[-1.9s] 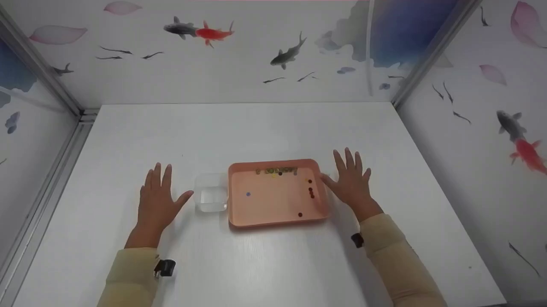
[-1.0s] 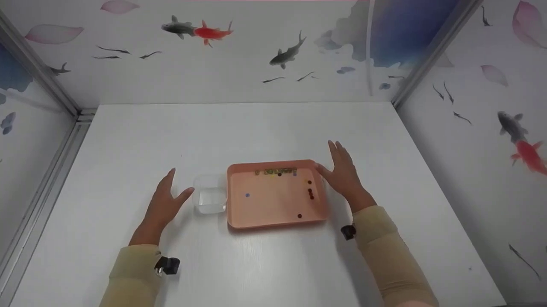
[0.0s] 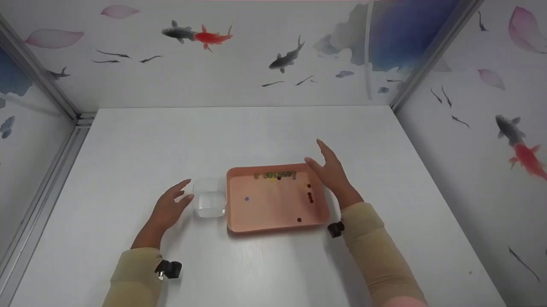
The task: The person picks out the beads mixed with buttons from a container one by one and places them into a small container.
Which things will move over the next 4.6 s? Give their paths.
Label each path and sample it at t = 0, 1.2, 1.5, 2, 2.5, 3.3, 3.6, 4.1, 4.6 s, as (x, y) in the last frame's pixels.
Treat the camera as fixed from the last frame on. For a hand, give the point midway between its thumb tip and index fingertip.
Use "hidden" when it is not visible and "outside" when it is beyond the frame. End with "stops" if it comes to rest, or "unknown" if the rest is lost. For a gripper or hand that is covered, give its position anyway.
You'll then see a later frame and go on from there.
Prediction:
right hand: (315, 150) (307, 150) (303, 153) (301, 160) (299, 164) (296, 171) stops

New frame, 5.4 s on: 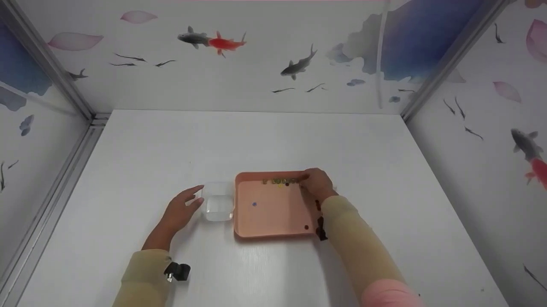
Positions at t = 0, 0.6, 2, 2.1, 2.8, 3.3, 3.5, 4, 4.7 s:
small green bead: hidden hidden (295, 176) (294, 175) (284, 172) (276, 173) (274, 173) (266, 176) (253, 177)
right hand: (303, 182) (303, 181) (298, 174) (297, 173) (289, 170) (281, 172) (278, 173) (272, 174) (259, 176)

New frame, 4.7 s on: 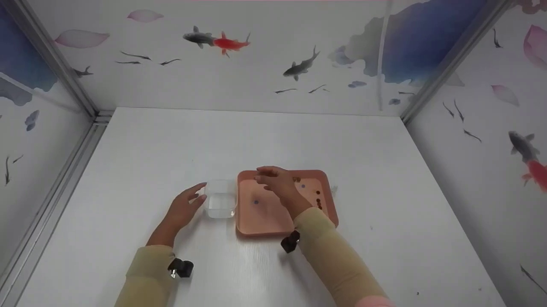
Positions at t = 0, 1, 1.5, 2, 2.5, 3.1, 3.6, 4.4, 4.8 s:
small green bead: (256, 175) (238, 178) (231, 180) (226, 181) (223, 185) (220, 187) (219, 189) hidden hidden
right hand: (261, 174) (242, 178) (235, 180) (229, 183) (226, 185) (224, 187) (224, 189) (225, 185) (226, 184)

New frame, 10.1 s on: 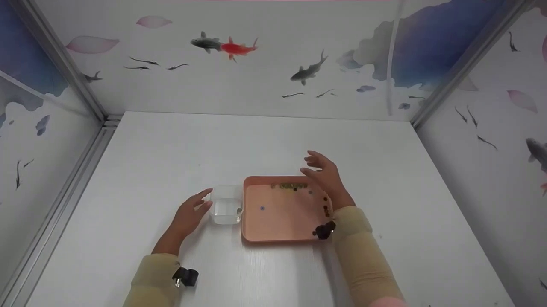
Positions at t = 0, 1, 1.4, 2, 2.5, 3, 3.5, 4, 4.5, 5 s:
right hand: (307, 161) (308, 173) (308, 178) (308, 183) stops

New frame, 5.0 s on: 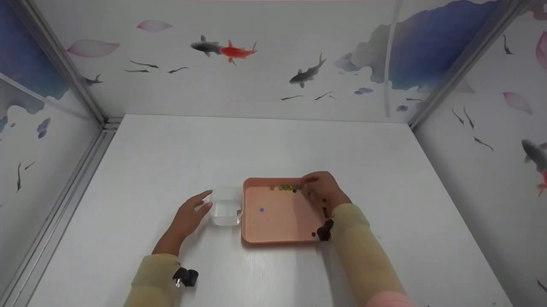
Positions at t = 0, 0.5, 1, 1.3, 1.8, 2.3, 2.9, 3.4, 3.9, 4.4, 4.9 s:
small green bead: (303, 182) (302, 178) (299, 176) (297, 175) (295, 174) (290, 174) (279, 176) (269, 177) (258, 178) (248, 181) (238, 184)
right hand: (307, 186) (306, 178) (304, 174) (303, 174) (300, 172) (295, 172) (285, 175) (276, 176) (263, 177) (251, 181) (243, 185)

